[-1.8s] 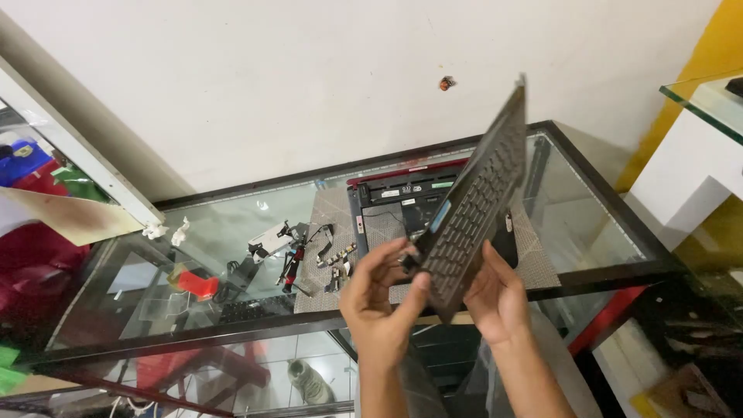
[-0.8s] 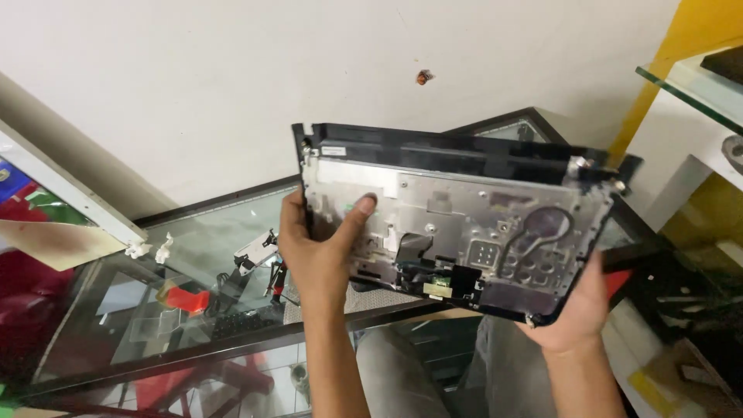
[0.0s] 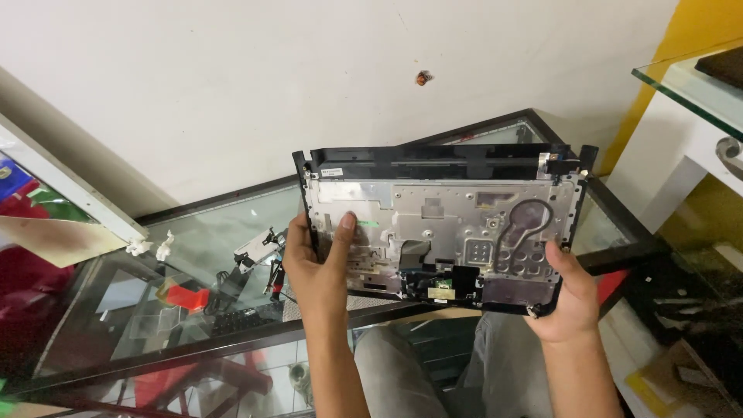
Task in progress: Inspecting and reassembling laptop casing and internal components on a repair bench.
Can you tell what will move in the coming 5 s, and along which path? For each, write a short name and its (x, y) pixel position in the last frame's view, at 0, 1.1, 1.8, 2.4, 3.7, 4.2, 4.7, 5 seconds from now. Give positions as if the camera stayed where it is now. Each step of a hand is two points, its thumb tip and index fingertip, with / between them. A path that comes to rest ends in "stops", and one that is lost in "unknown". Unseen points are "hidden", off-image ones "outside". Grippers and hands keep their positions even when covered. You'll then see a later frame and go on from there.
grey keyboard palmrest panel: (441, 228) (437, 232) (448, 209) (401, 197) (383, 199) (374, 203) (381, 204) (386, 201)
left hand: (357, 218)/(335, 211) (354, 229)/(324, 220) (345, 253)/(311, 203) (390, 258)/(367, 315) (385, 276)/(384, 258) (379, 272)/(390, 269) (381, 274)/(377, 331) (382, 275)/(370, 334)
right hand: (548, 244)/(524, 223) (537, 235)/(537, 262) (538, 200)/(530, 202) (501, 226)/(545, 188) (410, 274)/(412, 225) (390, 304)/(427, 224) (414, 225)/(418, 205) (420, 203)/(427, 188)

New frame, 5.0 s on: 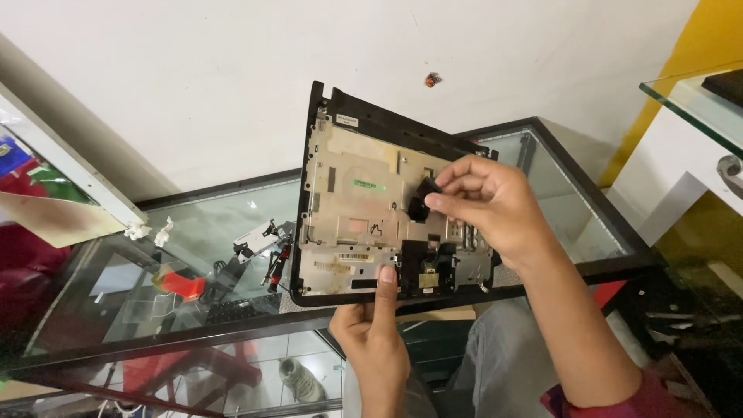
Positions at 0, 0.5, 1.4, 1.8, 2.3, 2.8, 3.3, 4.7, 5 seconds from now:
grey keyboard palmrest panel: (395, 200) (374, 209) (393, 207) (395, 201) (393, 183) (430, 179) (415, 198) (565, 198) (561, 209)
left hand: (387, 273)/(372, 330) (355, 273)/(358, 318) (364, 269)/(361, 315) (354, 267)/(357, 290) (377, 239)/(362, 202) (376, 230)/(357, 207) (342, 209)/(342, 176) (359, 250)/(345, 228) (359, 252)/(338, 230)
right hand: (428, 204)/(436, 189) (424, 259)/(410, 241) (395, 293)/(383, 280) (427, 286)/(414, 228) (453, 235)/(452, 205) (485, 203)/(486, 184) (484, 165)/(546, 95) (609, 244)/(632, 234) (593, 247)/(603, 252)

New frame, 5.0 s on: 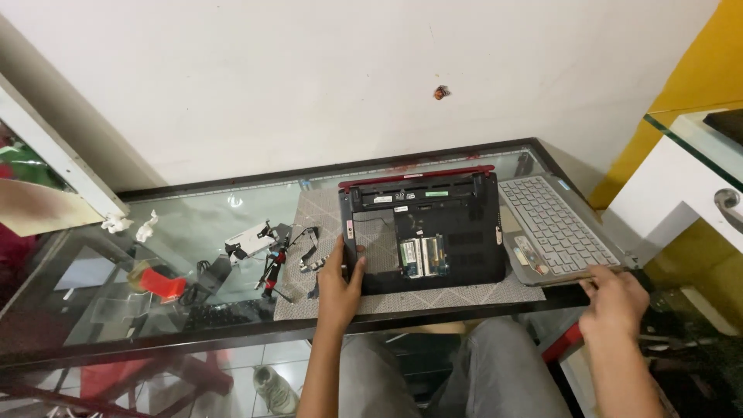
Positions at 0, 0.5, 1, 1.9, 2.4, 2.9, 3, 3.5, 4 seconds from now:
red Toshiba laptop: (423, 232) (423, 232) (425, 233) (406, 149) (423, 222) (426, 233) stops
left hand: (363, 260)/(341, 235) (362, 260)/(341, 236) (338, 226)/(340, 219) (338, 216)/(325, 181) (367, 264)/(360, 240) (357, 270)/(356, 260) (357, 267)/(356, 259) (357, 266)/(355, 261) (347, 263)/(355, 261)
right hand: (592, 268)/(602, 273) (561, 262)/(552, 245) (491, 163)/(488, 179) (503, 197)/(495, 172) (493, 253)/(488, 232) (489, 262)/(486, 236) (489, 262)/(486, 237) (491, 263)/(488, 241) (493, 250)/(496, 234)

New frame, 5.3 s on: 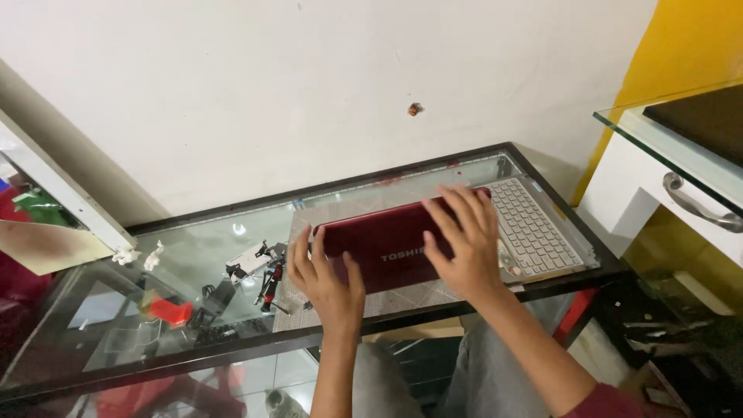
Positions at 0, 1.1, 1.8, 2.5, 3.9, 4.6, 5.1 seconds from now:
red Toshiba laptop: (404, 244) (402, 244) (397, 252) (408, 249) (390, 277) (412, 246) (402, 254)
left hand: (342, 254)/(323, 228) (377, 303)/(377, 288) (362, 271)/(352, 225) (360, 291)/(347, 284) (432, 378)/(439, 307) (407, 328)/(393, 297) (407, 328)/(354, 289)
right hand: (427, 228)/(421, 201) (433, 293)/(429, 279) (418, 249)/(407, 216) (437, 273)/(476, 244) (427, 297)/(453, 253) (465, 228)/(465, 206) (453, 253)/(441, 219)

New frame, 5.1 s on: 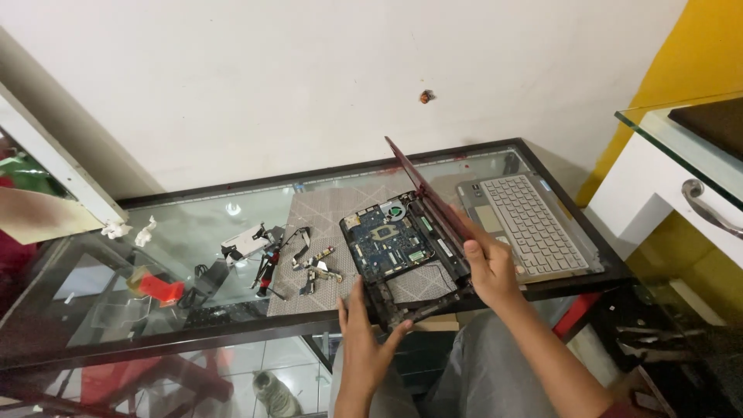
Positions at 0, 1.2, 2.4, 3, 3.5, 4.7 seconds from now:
red Toshiba laptop: (412, 244) (464, 221) (424, 227) (411, 248) stops
left hand: (412, 320)/(358, 277) (413, 246)/(387, 222) (385, 252)/(379, 233) (385, 282)/(369, 258) (387, 288)/(367, 263) (384, 288)/(362, 271)
right hand: (467, 246)/(457, 211) (574, 215)/(542, 200) (453, 248)/(447, 216) (402, 297)/(391, 267) (350, 243)/(346, 221) (449, 216)/(448, 213)

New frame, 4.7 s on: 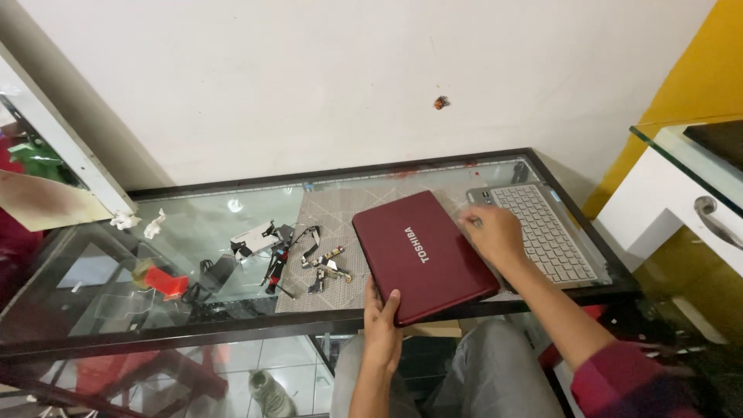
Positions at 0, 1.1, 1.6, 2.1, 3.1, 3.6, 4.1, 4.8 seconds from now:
left hand: (395, 290)/(371, 272) (396, 291)/(375, 270) (395, 290)/(375, 270) (394, 291)/(372, 271) (383, 288)/(373, 266) (383, 289)/(371, 271) (371, 291)/(371, 271) (347, 291)/(376, 265)
right hand: (460, 221)/(459, 218) (516, 283)/(513, 255) (422, 313)/(421, 281) (417, 317)/(434, 284) (413, 229)/(417, 211) (371, 244)/(365, 227) (377, 262)/(384, 235) (426, 339)/(409, 293)

